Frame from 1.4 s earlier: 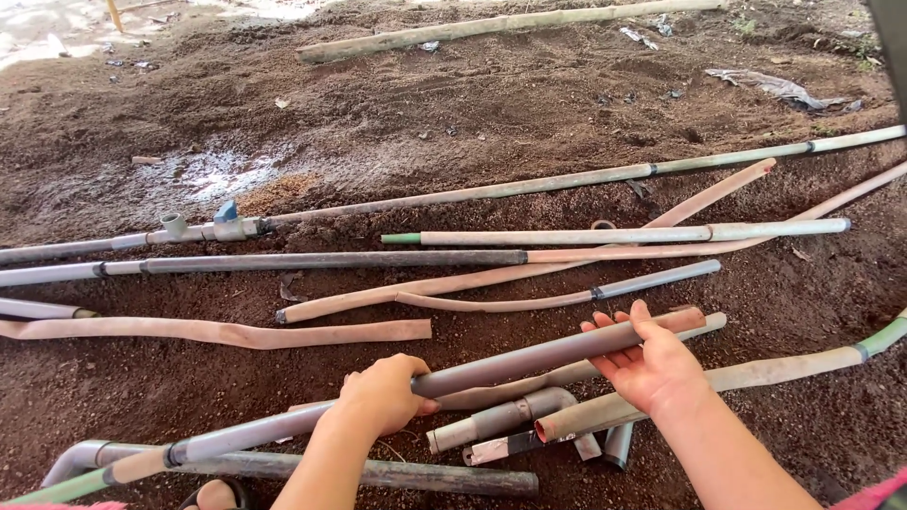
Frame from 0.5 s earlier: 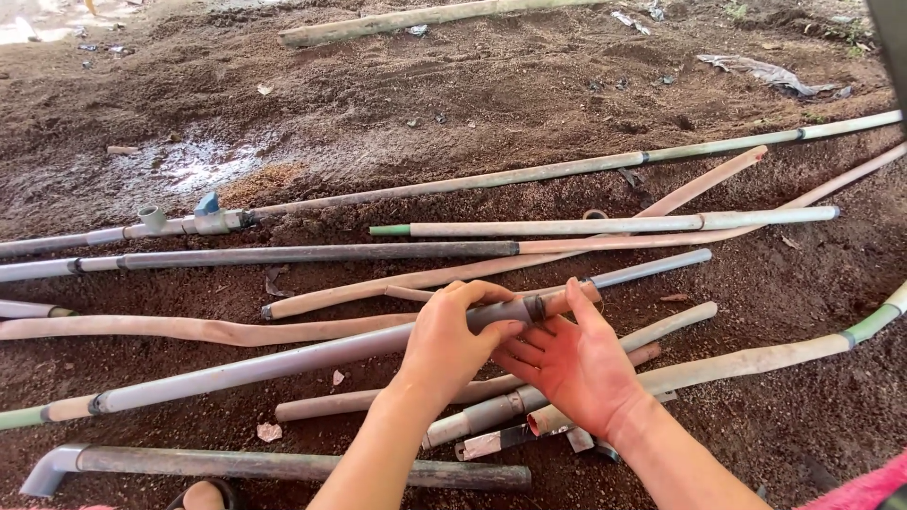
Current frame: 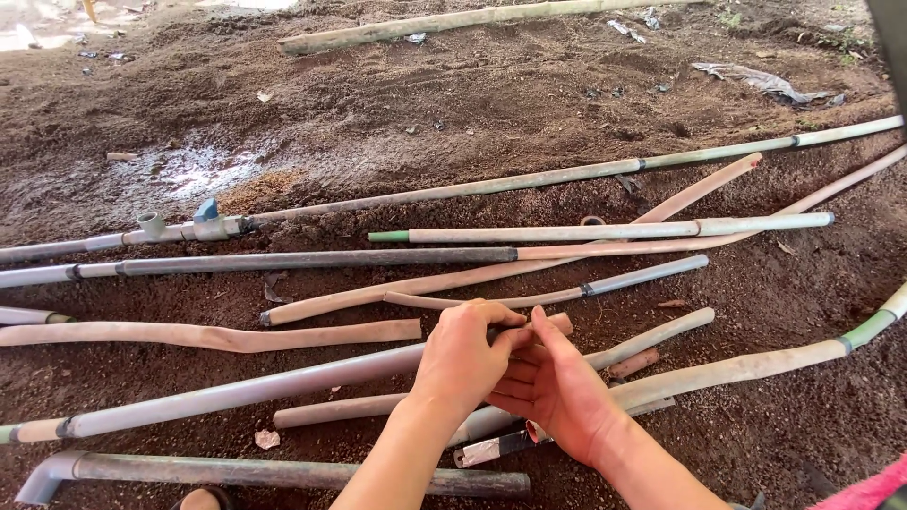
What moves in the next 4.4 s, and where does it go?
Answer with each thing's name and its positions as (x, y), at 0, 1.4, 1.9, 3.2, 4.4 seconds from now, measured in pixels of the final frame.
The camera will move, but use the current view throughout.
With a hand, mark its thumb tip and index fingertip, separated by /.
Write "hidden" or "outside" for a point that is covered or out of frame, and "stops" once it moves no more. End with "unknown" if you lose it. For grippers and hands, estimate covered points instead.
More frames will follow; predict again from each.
long gray PVC pipe with pink and green hose ends: (283, 385) (281, 389) (278, 381) (288, 372) (290, 352)
left hand: (519, 331)/(521, 327) (502, 342)/(525, 312) (471, 325)/(504, 307) (505, 305)/(522, 296) (475, 318)/(486, 295)
right hand: (532, 309)/(493, 345) (526, 318)/(495, 355) (524, 311)/(486, 339) (519, 332)/(520, 315) (542, 278)/(514, 319)

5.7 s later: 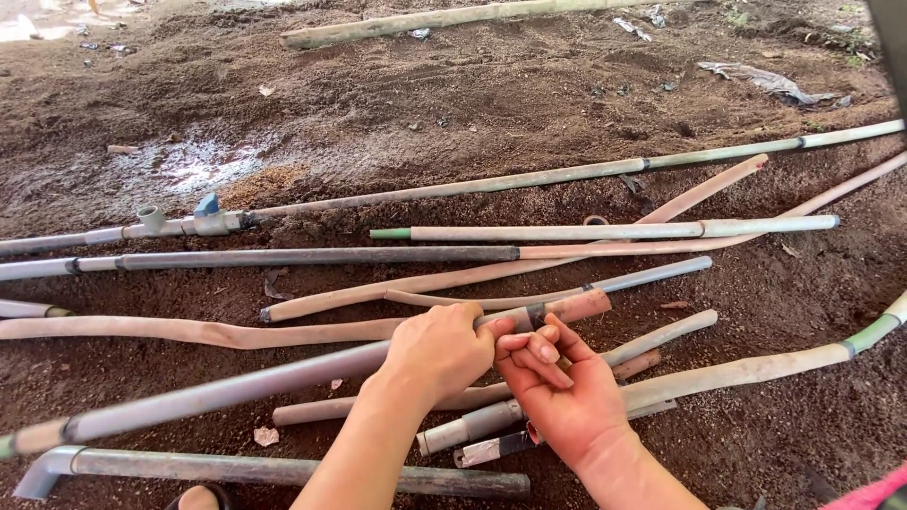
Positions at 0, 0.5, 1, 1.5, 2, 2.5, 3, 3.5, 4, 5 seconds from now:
long gray PVC pipe with pink and green hose ends: (295, 375) (287, 416) (288, 410) (286, 411) (269, 431) (313, 446) (309, 453) (314, 419) (306, 427) (291, 438)
left hand: (505, 317)/(481, 336) (437, 304)/(437, 336) (445, 300)/(439, 352) (452, 291)/(449, 335) (449, 331)/(442, 384) (533, 327)/(533, 373) (551, 334)/(536, 366) (510, 303)/(504, 314) (511, 284)/(505, 300) (507, 320)/(507, 336)
right hand: (545, 326)/(565, 338) (518, 325)/(538, 349) (530, 304)/(495, 319) (514, 322)/(528, 339) (489, 356)/(483, 381) (516, 369)/(508, 387) (512, 374)/(504, 375) (484, 393)/(488, 373) (502, 339)/(498, 332) (512, 324)/(507, 325)

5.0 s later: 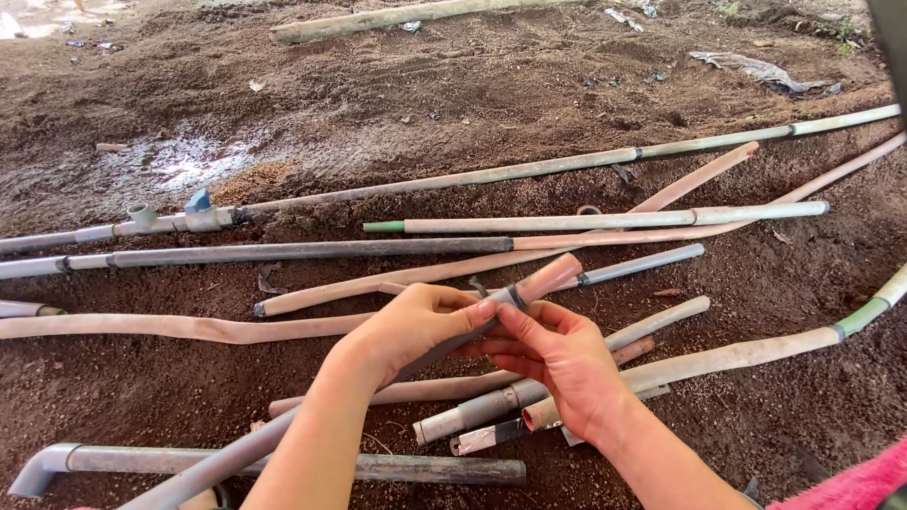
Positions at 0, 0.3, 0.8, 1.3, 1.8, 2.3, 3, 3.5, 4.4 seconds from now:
left hand: (498, 308)/(499, 324) (487, 285)/(487, 322) (480, 274)/(478, 329) (491, 282)/(486, 323) (496, 291)/(503, 313) (499, 296)/(504, 317) (507, 301)/(513, 314) (499, 280)/(504, 311) (507, 295)/(513, 316)
right hand: (504, 312)/(499, 313) (510, 299)/(496, 297) (515, 295)/(504, 289) (518, 296)/(507, 286) (519, 295)/(509, 287) (519, 295)/(513, 294) (525, 294)/(516, 293) (521, 288)/(516, 282) (526, 294)/(519, 298)

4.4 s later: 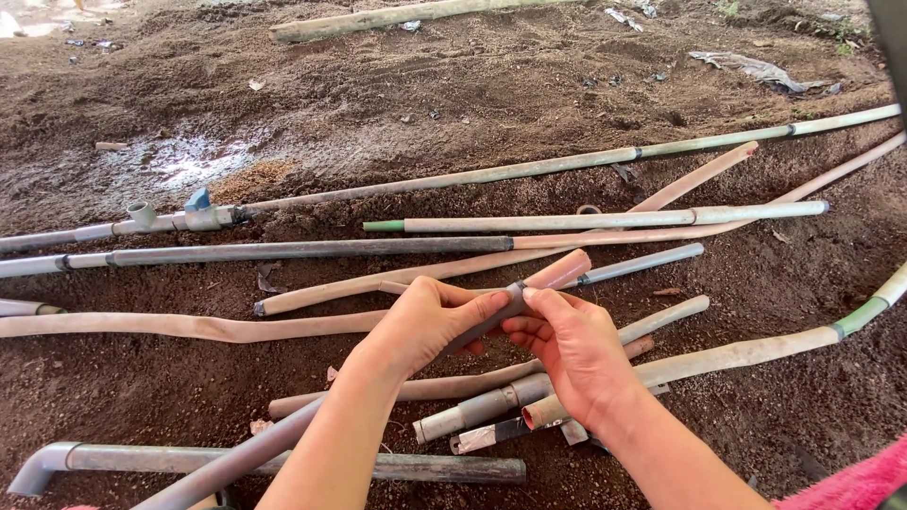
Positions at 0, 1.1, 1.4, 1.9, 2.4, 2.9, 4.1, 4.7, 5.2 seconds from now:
long gray PVC pipe with pink and green hose ends: (295, 426) (301, 413) (305, 408) (305, 412) (304, 413) (300, 399) (322, 416) (329, 411) (339, 429)
left hand: (506, 294)/(512, 315) (516, 332)/(486, 305) (535, 297)/(503, 286) (516, 286)/(506, 292) (525, 286)/(503, 285) (496, 326)/(476, 280) (497, 358)/(505, 350) (508, 356)/(505, 346) (514, 383)/(511, 336)
right hand: (526, 293)/(518, 297) (557, 269)/(527, 280) (554, 277)/(532, 283) (554, 282)/(530, 282) (551, 285)/(529, 280) (546, 281)/(568, 262) (537, 308)/(544, 313) (535, 314)/(539, 324) (541, 323)/(555, 344)

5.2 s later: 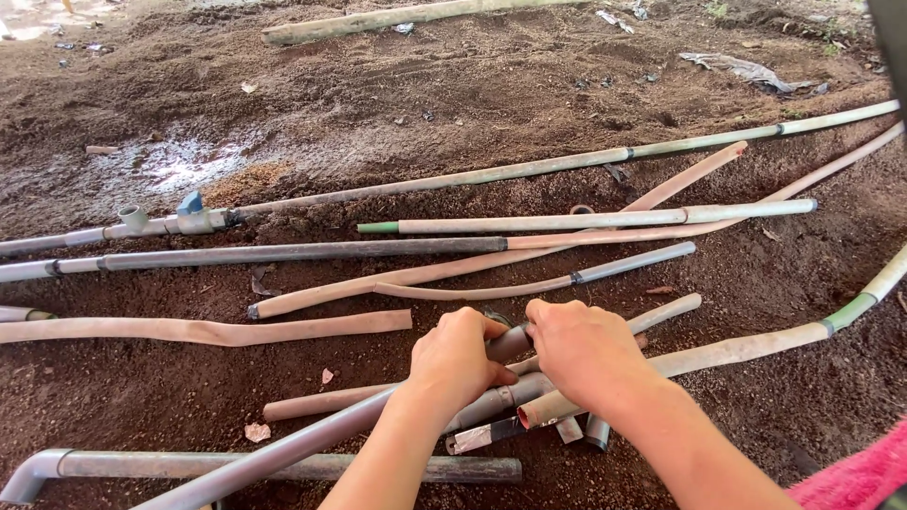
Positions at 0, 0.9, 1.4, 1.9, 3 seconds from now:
long gray PVC pipe with pink and green hose ends: (333, 431) (331, 433) (315, 412) (325, 429) (321, 415)
left hand: (507, 382)/(504, 335) (515, 374)/(515, 345) (488, 350)/(496, 312) (501, 377)/(505, 335) (480, 347)/(486, 314)
right hand: (534, 322)/(548, 343) (532, 346)/(557, 358) (522, 319)/(540, 329) (534, 332)/(555, 360) (531, 328)/(535, 329)

